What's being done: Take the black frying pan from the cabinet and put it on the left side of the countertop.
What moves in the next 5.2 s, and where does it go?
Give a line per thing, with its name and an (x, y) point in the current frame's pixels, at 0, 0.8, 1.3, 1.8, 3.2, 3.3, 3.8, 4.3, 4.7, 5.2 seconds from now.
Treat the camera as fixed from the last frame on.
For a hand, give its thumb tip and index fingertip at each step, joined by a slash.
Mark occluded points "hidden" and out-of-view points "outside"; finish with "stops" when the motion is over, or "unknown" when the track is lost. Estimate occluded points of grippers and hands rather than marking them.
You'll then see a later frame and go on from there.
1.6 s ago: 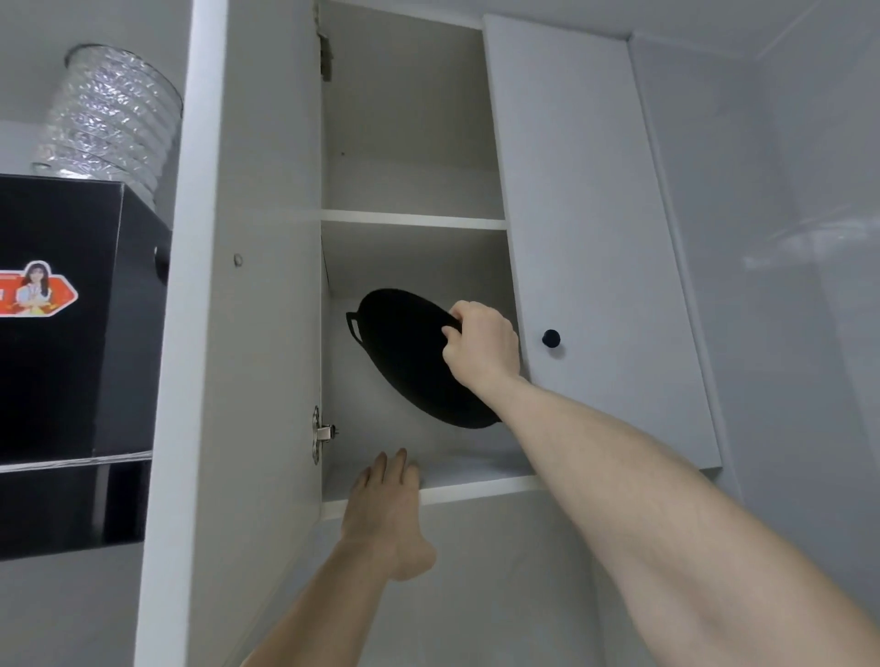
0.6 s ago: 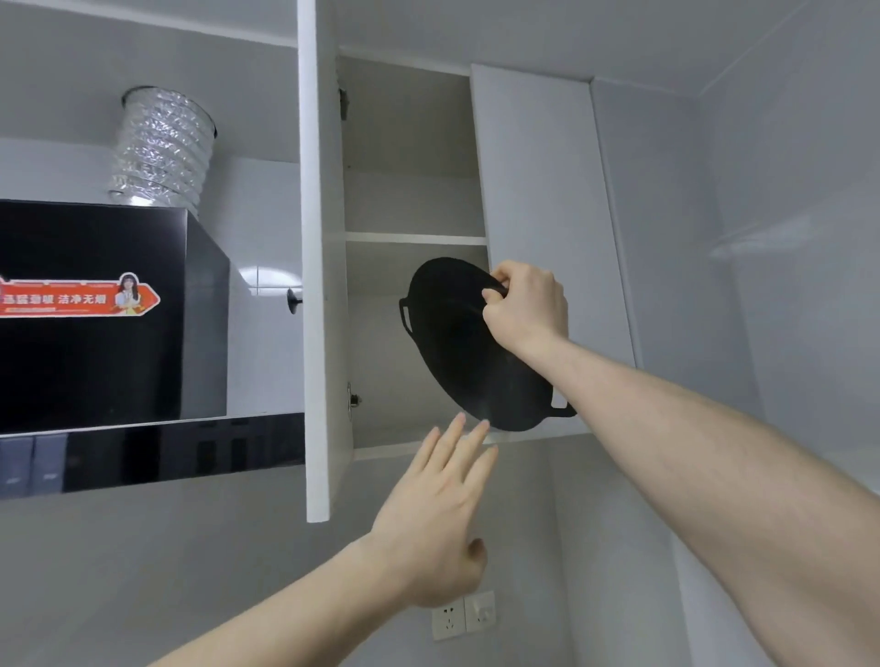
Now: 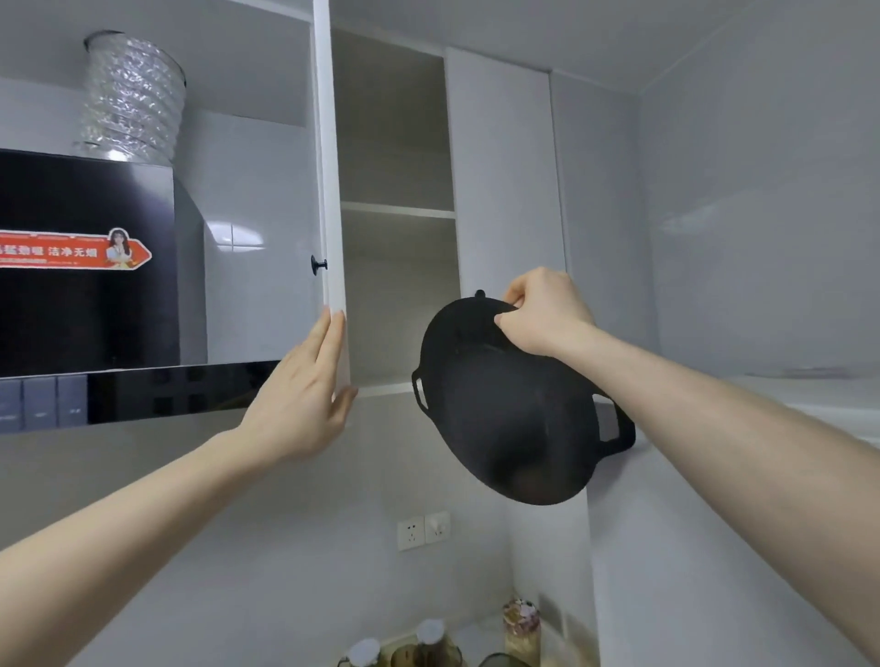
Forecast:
black frying pan: (512, 402) (493, 620) (451, 603) (423, 598) outside outside outside outside outside outside
white cabinet door with black knob: (330, 199) (385, 230) (408, 269) (407, 302) (314, 395) stops
left hand: (353, 388)/(334, 313) (390, 378)/(446, 326) (357, 397)/(401, 367) (354, 403)/(397, 371) outside outside unknown
right hand: (514, 322)/(508, 321) (465, 524)/(461, 515) (433, 531)/(430, 520) (407, 535)/(404, 526) outside outside outside outside outside outside

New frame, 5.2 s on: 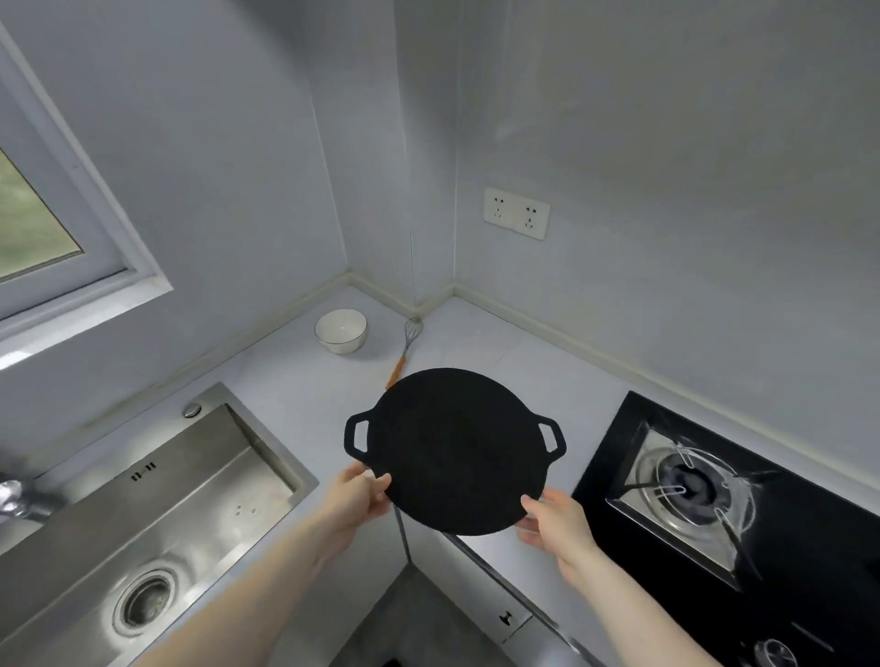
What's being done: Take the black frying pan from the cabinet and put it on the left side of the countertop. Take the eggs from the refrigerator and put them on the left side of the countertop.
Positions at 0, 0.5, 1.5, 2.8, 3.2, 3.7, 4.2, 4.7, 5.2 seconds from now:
black frying pan: (455, 451) (465, 402) (476, 360) (457, 363) (457, 363) hidden hidden hidden hidden
left hand: (385, 482)/(391, 465) (408, 419)/(411, 416) (432, 371)/(430, 370) (440, 450)/(466, 431) (603, 579)/(656, 574) unknown
right hand: (525, 498)/(522, 492) (518, 445)/(517, 433) (512, 402)/(514, 392) (507, 487)/(528, 459) outside unknown

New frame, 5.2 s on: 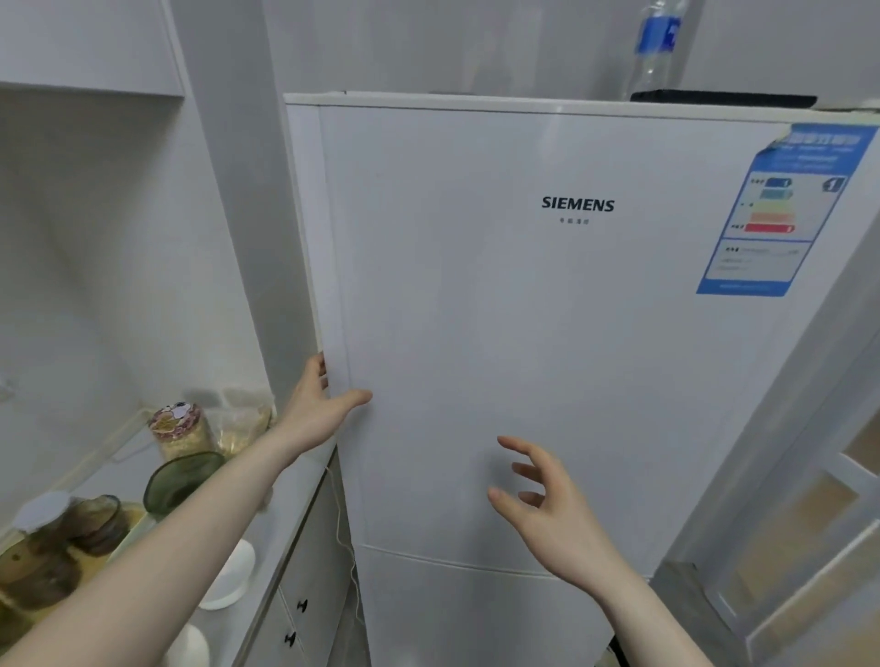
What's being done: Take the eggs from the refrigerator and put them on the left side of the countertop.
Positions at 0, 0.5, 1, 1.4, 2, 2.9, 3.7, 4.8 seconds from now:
white upper refrigerator door: (550, 337) (549, 334) (517, 348) (545, 408) (696, 656) outside stops
brown egg: hidden hidden hidden hidden (538, 569) (538, 569) (712, 553) (569, 505)
light brown egg: hidden hidden hidden hidden (711, 604) (711, 604) (711, 604) (725, 575)
left hand: (367, 392)/(338, 358) (360, 350)/(348, 357) (300, 411)/(314, 437) (274, 512)/(301, 569) (288, 540)/(326, 565) (552, 567)/(569, 568) (719, 556)/(750, 552) (589, 510)/(599, 475)
right hand: (495, 491)/(500, 442) (479, 493)/(484, 446) (387, 600)/(390, 549) outside outside outside (734, 611)/(725, 554) (717, 569)/(722, 550)

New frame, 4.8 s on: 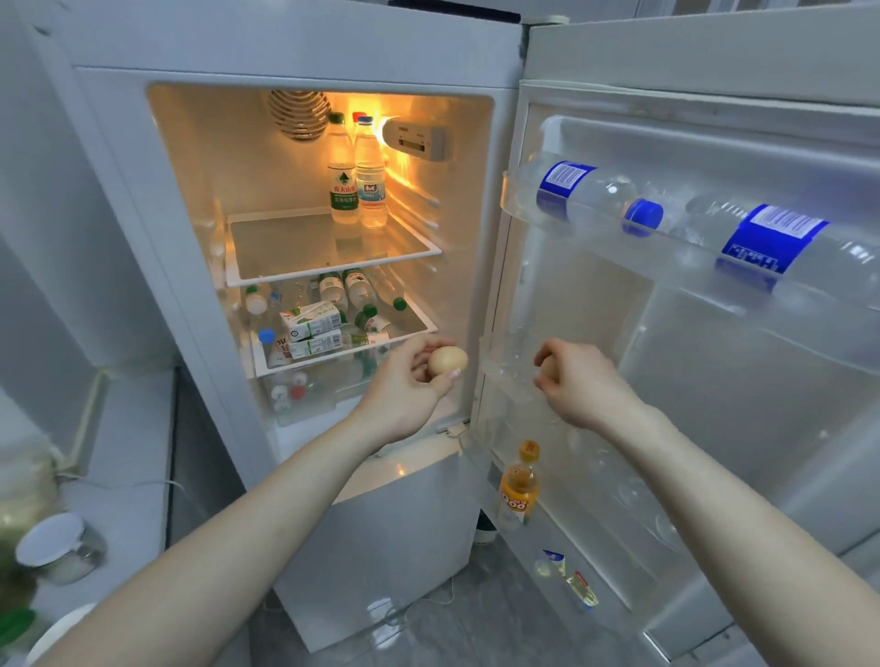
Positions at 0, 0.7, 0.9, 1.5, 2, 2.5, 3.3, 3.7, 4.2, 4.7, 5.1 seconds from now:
brown egg: (447, 362) (419, 538) (417, 566) outside hidden hidden hidden hidden hidden hidden hidden
light brown egg: (549, 369) (628, 501) (603, 508) outside hidden hidden hidden hidden hidden hidden hidden
left hand: (456, 375)/(454, 346) (426, 530)/(421, 494) (422, 556)/(408, 518) outside unknown
right hand: (541, 377)/(540, 365) (589, 492)/(589, 481) (561, 505)/(562, 493) outside unknown

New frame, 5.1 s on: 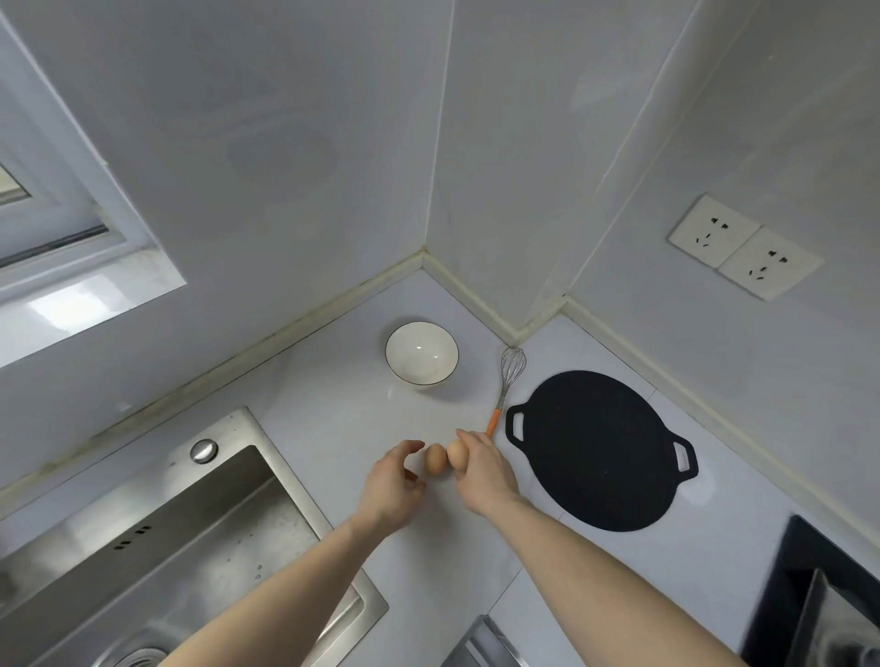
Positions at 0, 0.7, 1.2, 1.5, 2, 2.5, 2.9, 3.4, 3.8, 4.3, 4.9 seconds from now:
left hand: (412, 482)/(422, 447) (415, 524)/(434, 485) outside outside unknown
right hand: (464, 470)/(461, 428) (568, 590)/(568, 521) outside outside unknown

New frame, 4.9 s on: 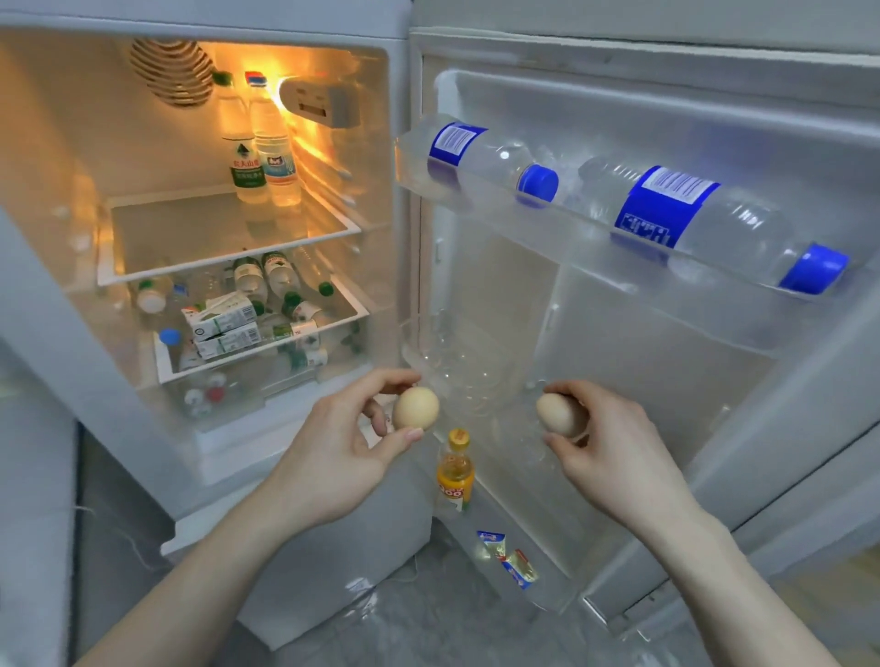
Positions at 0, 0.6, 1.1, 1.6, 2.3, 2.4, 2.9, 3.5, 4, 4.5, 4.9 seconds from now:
tan egg: (415, 408) (217, 559) outside hidden hidden hidden hidden hidden hidden hidden hidden
pale cream egg: (558, 413) (328, 496) outside hidden hidden hidden hidden hidden hidden hidden hidden
left hand: (417, 428)/(420, 380) (223, 585)/(203, 533) outside unknown
right hand: (548, 440)/(542, 399) (318, 535)/(302, 491) outside unknown

